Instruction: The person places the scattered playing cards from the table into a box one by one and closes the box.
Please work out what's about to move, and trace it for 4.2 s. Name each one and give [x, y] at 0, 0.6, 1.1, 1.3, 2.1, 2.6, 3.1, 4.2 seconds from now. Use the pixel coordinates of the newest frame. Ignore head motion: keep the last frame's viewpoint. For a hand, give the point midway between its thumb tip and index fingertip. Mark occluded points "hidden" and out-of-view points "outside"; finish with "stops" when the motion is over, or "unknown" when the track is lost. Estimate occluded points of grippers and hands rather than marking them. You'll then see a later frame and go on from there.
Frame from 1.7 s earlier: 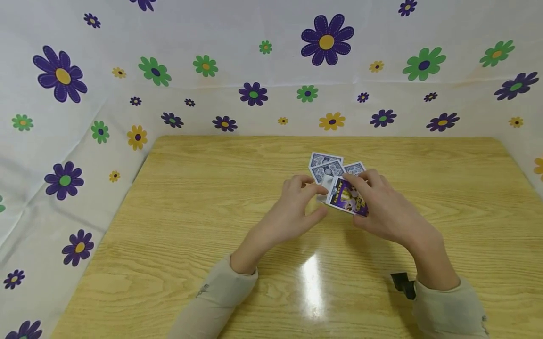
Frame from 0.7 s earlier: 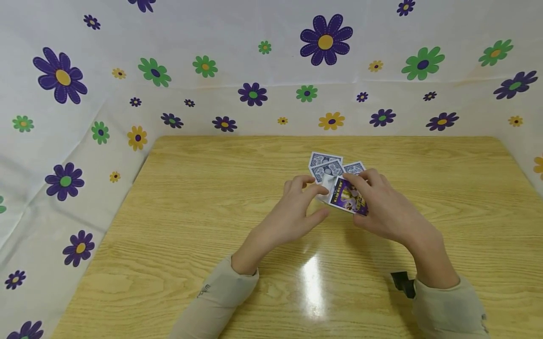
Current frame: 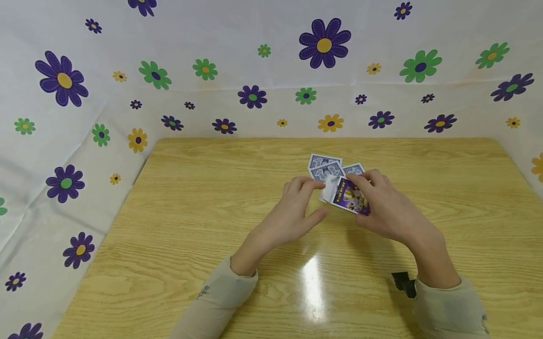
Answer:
purple playing card box: [352, 197] [374, 186] [385, 182] [388, 181] [386, 183] [380, 185] [376, 187] [362, 193]
blue-backed playing card: [327, 173] [327, 173] [327, 173] [329, 172] [329, 174] [317, 172] [314, 183] [317, 176]
left hand: [313, 197] [304, 174] [311, 172] [310, 171] [310, 173] [297, 168] [292, 161] [290, 169]
right hand: [339, 194] [360, 185] [369, 181] [373, 179] [371, 181] [365, 183] [361, 185] [348, 191]

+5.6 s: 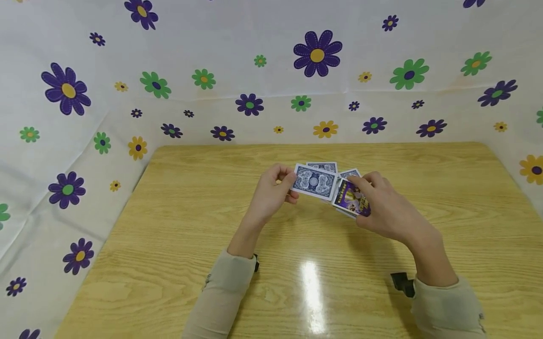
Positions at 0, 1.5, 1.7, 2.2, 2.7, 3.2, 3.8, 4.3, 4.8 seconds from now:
purple playing card box: [353, 198] [353, 199] [353, 199] [352, 199] [352, 199] [352, 199] [352, 199] [355, 198] [366, 192]
blue-backed playing card: [314, 182] [323, 187] [324, 187] [326, 189] [335, 192] [337, 193] hidden hidden hidden
left hand: [285, 176] [295, 180] [296, 181] [299, 183] [310, 190] [318, 197] [319, 199] [312, 192] [295, 177]
right hand: [340, 196] [340, 196] [340, 196] [339, 197] [339, 197] [339, 197] [339, 197] [341, 195] [353, 191]

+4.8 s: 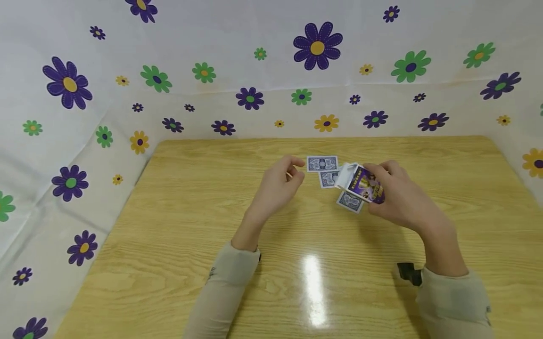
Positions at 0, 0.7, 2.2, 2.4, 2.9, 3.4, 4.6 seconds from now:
purple playing card box: [366, 186] [393, 181] [387, 182] [386, 183] [380, 184] [375, 187] [365, 191]
blue-backed playing card: [351, 200] [351, 200] [347, 195] [335, 192] [321, 189] [317, 191] [317, 172]
left hand: [295, 171] [335, 180] [324, 194] [314, 189] [305, 180] [299, 173] [294, 171]
right hand: [352, 185] [378, 181] [372, 181] [371, 182] [366, 184] [360, 185] [351, 188]

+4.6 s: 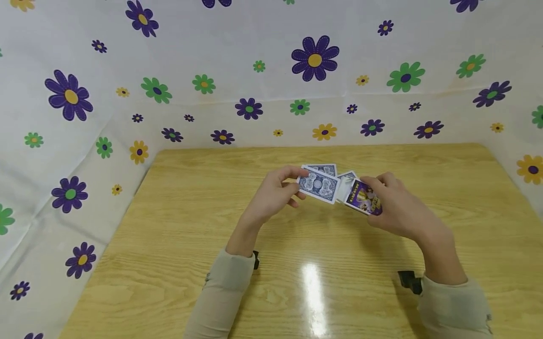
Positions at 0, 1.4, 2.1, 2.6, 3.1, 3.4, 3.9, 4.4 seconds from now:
purple playing card box: [364, 199] [356, 200] [354, 200] [354, 202] stops
blue-backed playing card: [318, 185] [322, 186] [322, 187] [324, 188] [328, 192] [330, 193] stops
left hand: [294, 180] [294, 176] [295, 179] [298, 182] [301, 187] [304, 189] [306, 192] [309, 195]
right hand: [350, 196] [341, 198] [339, 198] [339, 199] stops

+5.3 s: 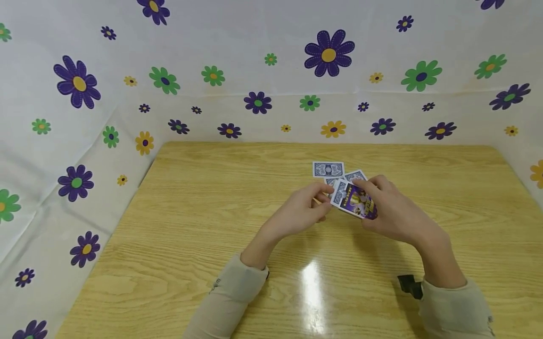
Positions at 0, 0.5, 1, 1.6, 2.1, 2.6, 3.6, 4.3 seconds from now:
purple playing card box: [359, 202] [358, 203] [359, 203] [359, 203] [360, 202] [366, 198] [393, 190] [390, 191]
blue-backed playing card: [328, 169] [328, 169] [328, 169] [328, 169] [328, 169] [328, 169] [327, 169] [317, 169]
left hand: [321, 197] [322, 200] [324, 202] [327, 204] [327, 203] [311, 184] [311, 166] [302, 169]
right hand: [344, 200] [344, 201] [344, 201] [344, 201] [346, 200] [353, 197] [379, 188] [375, 189]

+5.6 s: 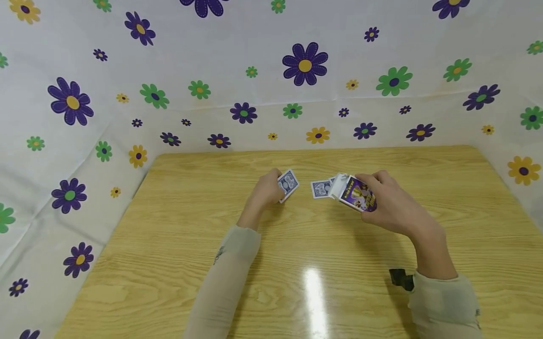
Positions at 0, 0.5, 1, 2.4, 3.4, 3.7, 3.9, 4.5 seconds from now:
purple playing card box: [358, 194] [354, 197] [351, 199] [346, 202] stops
blue-backed playing card: [284, 186] [290, 183] [294, 190] [310, 185] stops
left hand: [272, 185] [274, 180] [274, 176] [285, 184] stops
right hand: [346, 194] [342, 195] [338, 197] [333, 200] stops

